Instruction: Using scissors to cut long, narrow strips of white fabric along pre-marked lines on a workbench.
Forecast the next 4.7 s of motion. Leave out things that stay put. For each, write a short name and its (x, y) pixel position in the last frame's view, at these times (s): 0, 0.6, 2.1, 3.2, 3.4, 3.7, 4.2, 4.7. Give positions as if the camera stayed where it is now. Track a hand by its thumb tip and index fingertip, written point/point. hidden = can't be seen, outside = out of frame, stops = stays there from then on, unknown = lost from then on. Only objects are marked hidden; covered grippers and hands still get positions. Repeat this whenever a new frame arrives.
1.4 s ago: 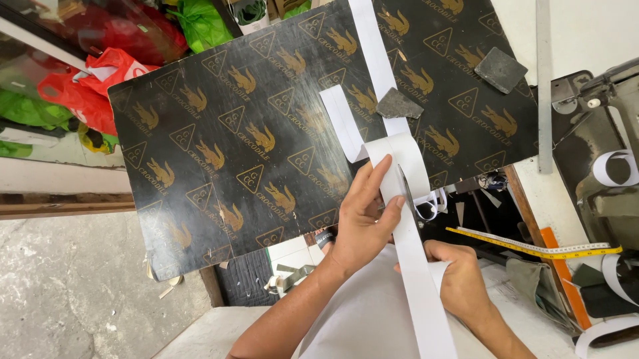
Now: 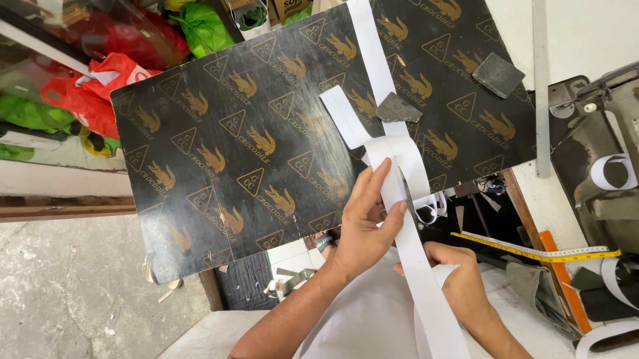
left hand: (401, 204)/(388, 162) (393, 190)/(390, 164) (391, 179)/(383, 148) (389, 177)/(386, 153) (398, 191)/(390, 157) (403, 198)/(391, 156) (401, 197)/(392, 157) (401, 192)/(391, 155)
right hand: (396, 270)/(424, 280) (398, 267)/(413, 278) (394, 266)/(392, 245) (396, 267)/(393, 251) (396, 264)/(394, 249) (398, 262)/(420, 273) (399, 259)/(426, 278) (396, 263)/(406, 267)

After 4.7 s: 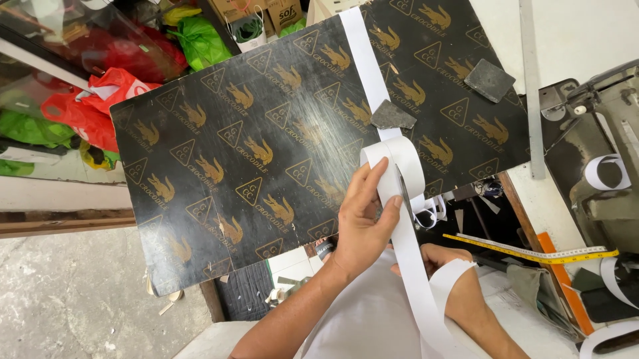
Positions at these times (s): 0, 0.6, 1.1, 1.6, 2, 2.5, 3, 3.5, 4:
right hand: (394, 270)/(405, 273) (396, 267)/(424, 283) (394, 272)/(394, 253) (397, 267)/(424, 283) (397, 269)/(402, 274) (395, 270)/(415, 280) (394, 267)/(417, 282) (395, 267)/(428, 279) (396, 263)/(409, 271)

